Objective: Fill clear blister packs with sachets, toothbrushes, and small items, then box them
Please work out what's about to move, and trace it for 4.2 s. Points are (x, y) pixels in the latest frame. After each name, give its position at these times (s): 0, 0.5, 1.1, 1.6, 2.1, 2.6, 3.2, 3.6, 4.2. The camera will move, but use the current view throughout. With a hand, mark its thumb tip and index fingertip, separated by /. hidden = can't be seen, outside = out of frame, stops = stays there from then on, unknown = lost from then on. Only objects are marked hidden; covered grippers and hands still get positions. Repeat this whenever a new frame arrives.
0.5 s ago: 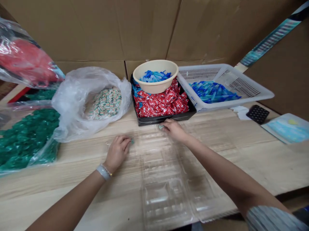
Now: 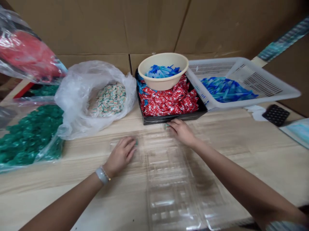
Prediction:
stack of small green-and-white discs: (137, 142) (136, 143) (132, 145) stops
left hand: (134, 150)/(137, 142) (133, 143)/(135, 143) (127, 146)/(133, 146) (126, 147)/(131, 147) (125, 147)/(131, 143) (126, 151)/(132, 150) (93, 96)/(96, 99) (95, 99)/(99, 96) (94, 112)/(96, 115)
right hand: (169, 128)/(166, 125) (164, 132)/(161, 128) (134, 147)/(134, 149) (135, 146)/(134, 147) (135, 145)/(133, 148) (135, 148)/(133, 149) (109, 99)/(107, 98) (102, 93)/(102, 93) (103, 109)/(98, 110)

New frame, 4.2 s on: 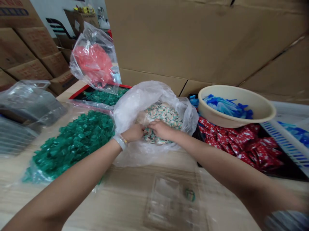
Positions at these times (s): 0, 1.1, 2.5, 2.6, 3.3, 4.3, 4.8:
left hand: (145, 131)/(144, 135) (143, 133)/(144, 133) (146, 134)/(150, 135) (146, 135)/(150, 135) (147, 136)/(150, 137) (143, 137)/(146, 139) (145, 138)/(148, 138)
right hand: (153, 129)/(146, 128) (150, 138)/(149, 132) (151, 135)/(150, 134) (152, 134)/(150, 135) (152, 135)/(150, 135) (148, 137)/(146, 137) (147, 136)/(146, 138)

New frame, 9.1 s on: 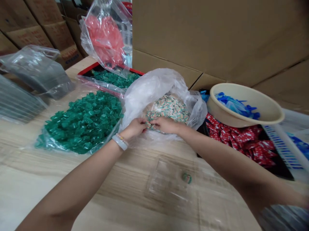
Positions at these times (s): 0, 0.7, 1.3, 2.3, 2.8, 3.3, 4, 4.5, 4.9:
stack of small green-and-white discs: (151, 123) (151, 126) (202, 127) outside (235, 204) (240, 209) (236, 209) stops
stack of small green-and-white discs: (146, 124) (147, 125) (165, 127) outside outside outside outside outside outside
left hand: (148, 125)/(151, 126) (149, 129)/(152, 126) (173, 131)/(170, 129) outside outside (263, 229)/(257, 224) outside outside outside
right hand: (154, 127)/(148, 128) (155, 130)/(150, 129) (208, 134)/(209, 136) outside (260, 226)/(250, 217) (268, 227)/(261, 225) outside outside outside

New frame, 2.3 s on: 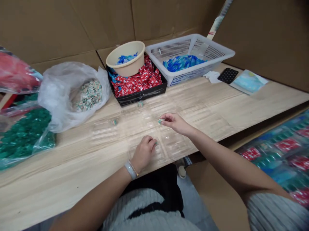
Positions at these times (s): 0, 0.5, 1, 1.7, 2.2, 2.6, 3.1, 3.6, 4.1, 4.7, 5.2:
stack of small green-and-white discs: (160, 121) (148, 119) (150, 120) (149, 121) (149, 121) (149, 121) (149, 121) hidden hidden hidden hidden
left hand: (155, 145)/(158, 142) (151, 139)/(154, 135) (147, 119)/(149, 119) (148, 127)/(150, 126) (153, 144)/(154, 144) (151, 147)/(150, 144) (73, 105)/(78, 104) (80, 105)/(80, 105) (79, 103)/(79, 101) (78, 104)/(81, 104) (76, 104)/(79, 101)
right hand: (160, 123)/(159, 121) (150, 119)/(146, 119) (153, 117)/(152, 119) (155, 125)/(154, 127) (157, 145)/(156, 146) (154, 145)/(155, 150) (86, 103)/(87, 106) (84, 101)/(84, 102) stops

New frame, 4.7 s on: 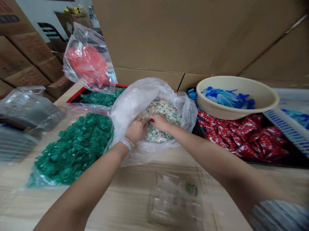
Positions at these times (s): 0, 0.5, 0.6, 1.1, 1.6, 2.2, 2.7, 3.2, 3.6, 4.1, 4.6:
stack of small green-and-white discs: (147, 121) (146, 121) (146, 120) (149, 116) (144, 140) (144, 140) (143, 144) (142, 146) (142, 148) (142, 146) (143, 145)
left hand: (145, 125)/(146, 126) (143, 124)/(146, 121) (144, 123)/(147, 119) (147, 120)/(149, 119) (140, 144)/(145, 142) (141, 143)/(146, 140) (139, 147)/(144, 143) (138, 149)/(143, 145) (140, 152)/(144, 147) (142, 147)/(145, 147) (142, 148)/(147, 148)
right hand: (150, 122)/(148, 123) (150, 124)/(148, 122) (150, 124)/(148, 121) (151, 118)/(149, 119) (149, 142)/(145, 139) (145, 144)/(145, 141) (149, 143)/(142, 140) (146, 144)/(142, 146) (145, 146)/(141, 148) (146, 147)/(143, 148) (148, 129)/(144, 130)

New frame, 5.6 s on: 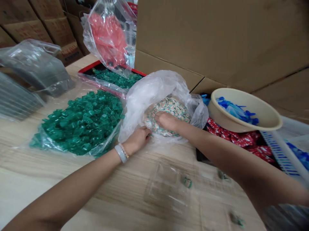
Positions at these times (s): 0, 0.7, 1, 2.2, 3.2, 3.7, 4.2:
stack of small green-and-white discs: (149, 134) (149, 130) (155, 128) (151, 135) (150, 132) (148, 132) (145, 134)
left hand: (149, 137)/(153, 138) (151, 133)/(154, 131) (155, 130)/(159, 131) (150, 138)/(154, 138) (149, 136)/(154, 134) (147, 136)/(151, 136) (146, 139)/(149, 138)

